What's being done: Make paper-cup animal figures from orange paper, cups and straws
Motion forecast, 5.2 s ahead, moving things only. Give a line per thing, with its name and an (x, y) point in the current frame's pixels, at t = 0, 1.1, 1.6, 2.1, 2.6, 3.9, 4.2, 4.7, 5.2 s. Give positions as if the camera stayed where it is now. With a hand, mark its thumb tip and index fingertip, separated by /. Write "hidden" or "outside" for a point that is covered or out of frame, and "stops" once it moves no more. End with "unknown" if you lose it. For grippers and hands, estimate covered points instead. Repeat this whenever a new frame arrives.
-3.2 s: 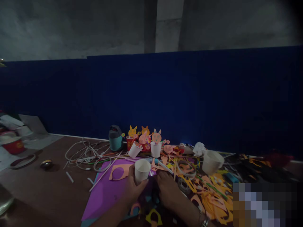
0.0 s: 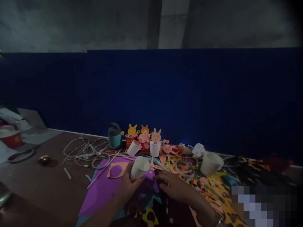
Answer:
white paper cup: (140, 169) (140, 170) (141, 170) (143, 171) (143, 171) (158, 205) (152, 189) (144, 176) (143, 175)
thin wooden stick: (167, 204) hidden (176, 195) (172, 200) (168, 202) (173, 171) (182, 167) (172, 187) (176, 199)
left hand: (142, 175)/(137, 162) (143, 177)/(138, 163) (144, 177)/(139, 163) (145, 177)/(140, 164) (146, 177)/(140, 164) outside/(158, 196) (149, 207)/(154, 179) (140, 173)/(150, 175) (141, 174)/(147, 174)
right hand: (164, 181)/(156, 179) (178, 181)/(172, 173) (167, 179)/(157, 175) (160, 190)/(153, 191) (160, 193)/(152, 192) (184, 149)/(183, 156) (186, 148)/(183, 153) (156, 174)/(155, 172) (153, 172)/(156, 178)

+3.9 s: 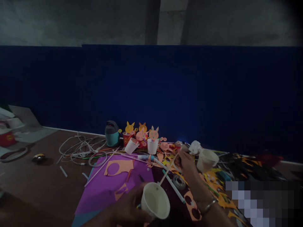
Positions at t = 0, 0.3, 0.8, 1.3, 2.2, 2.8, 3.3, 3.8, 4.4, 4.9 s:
white paper cup: (155, 201) (149, 186) (141, 173) (140, 173) (141, 174) stops
thin wooden stick: (169, 168) (178, 164) (168, 184) (171, 195) (166, 194) (167, 192) (164, 178) (156, 173) (154, 176) (154, 176)
left hand: (150, 225)/(155, 193) (146, 203)/(151, 176) (137, 171)/(147, 172) (138, 172)/(144, 171) (138, 172)/(145, 176) (139, 173)/(146, 176) (140, 175)/(145, 176) (139, 170)/(147, 176) (139, 171)/(149, 175) (137, 170)/(146, 172)
right hand: (180, 147)/(180, 153) (183, 145)/(180, 150) (153, 171)/(152, 170) (151, 170)/(153, 175) (151, 169)/(154, 173) (151, 168)/(152, 174) (153, 170)/(152, 173) (153, 173)/(150, 175) (154, 177)/(150, 176) (154, 178)/(150, 177)

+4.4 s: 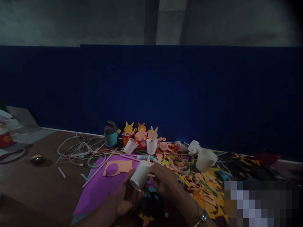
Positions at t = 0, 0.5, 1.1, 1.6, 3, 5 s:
white paper cup: (141, 175) (140, 176) (138, 170) hidden hidden (138, 159)
thin wooden stick: (153, 176) (153, 177) (159, 167) (162, 167) (165, 166) (157, 166)
right hand: (153, 177)/(149, 177) (153, 178)/(148, 177) (159, 167)/(155, 165) (153, 167)/(152, 170) (164, 166)/(160, 165) (156, 162)/(155, 170)

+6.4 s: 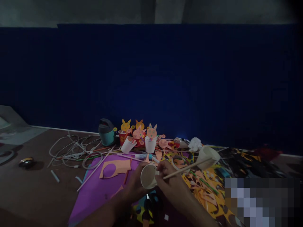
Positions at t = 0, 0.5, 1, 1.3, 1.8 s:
white paper cup: (149, 177) (150, 178) (149, 172) (144, 164) (136, 157)
thin wooden stick: (187, 168) (178, 180) (174, 176) (191, 161) hidden
black-handled scissors: (149, 201) (149, 201) (149, 201) (149, 201) (147, 190)
left hand: (157, 189)/(152, 169) (157, 188)/(154, 170) (155, 181)/(150, 165) (148, 169)/(145, 159) (135, 154)/(138, 153)
right hand: (157, 175)/(157, 173) (158, 169)/(164, 182) (163, 162)/(165, 178) (180, 147)/(183, 164) (156, 194)/(150, 185)

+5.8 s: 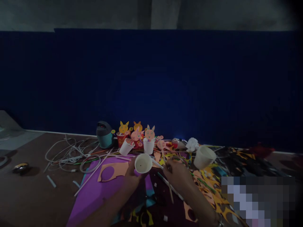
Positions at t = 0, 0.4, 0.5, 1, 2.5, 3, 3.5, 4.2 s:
white paper cup: (143, 165) (145, 167) (146, 168) (147, 172) (144, 158) (125, 147) (129, 149) hidden
thin wooden stick: (170, 190) (199, 169) (192, 167) (170, 171) (157, 165) (171, 187) (163, 183) (154, 180)
left hand: (147, 170)/(141, 158) (147, 173)/(144, 159) (148, 174)/(145, 159) (151, 178)/(148, 162) (145, 160)/(143, 152) (127, 145)/(131, 146) (126, 145)/(131, 144) unknown
right hand: (167, 167)/(167, 171) (176, 168)/(173, 167) (175, 168)/(171, 167) (158, 173)/(154, 170) (153, 173)/(150, 178) (171, 179)/(171, 194) unknown

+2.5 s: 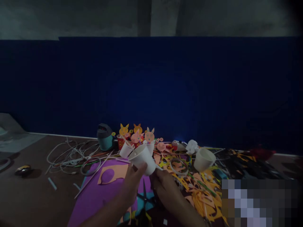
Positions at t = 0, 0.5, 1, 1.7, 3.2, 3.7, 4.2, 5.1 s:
white paper cup: (143, 160) (125, 149) (129, 151) hidden (133, 172) (132, 173) stops
thin wooden stick: (157, 167) (170, 189) (162, 186) (154, 182) stops
white cup with pale orange paper rabbit: (149, 142) (149, 142) (149, 142) (149, 142) (149, 142) (149, 142) (149, 142) (153, 147)
left hand: (144, 162)/(142, 154) (127, 147)/(131, 148) (126, 147)/(131, 146) unknown
right hand: (152, 175)/(149, 180) (170, 181)/(169, 195) unknown

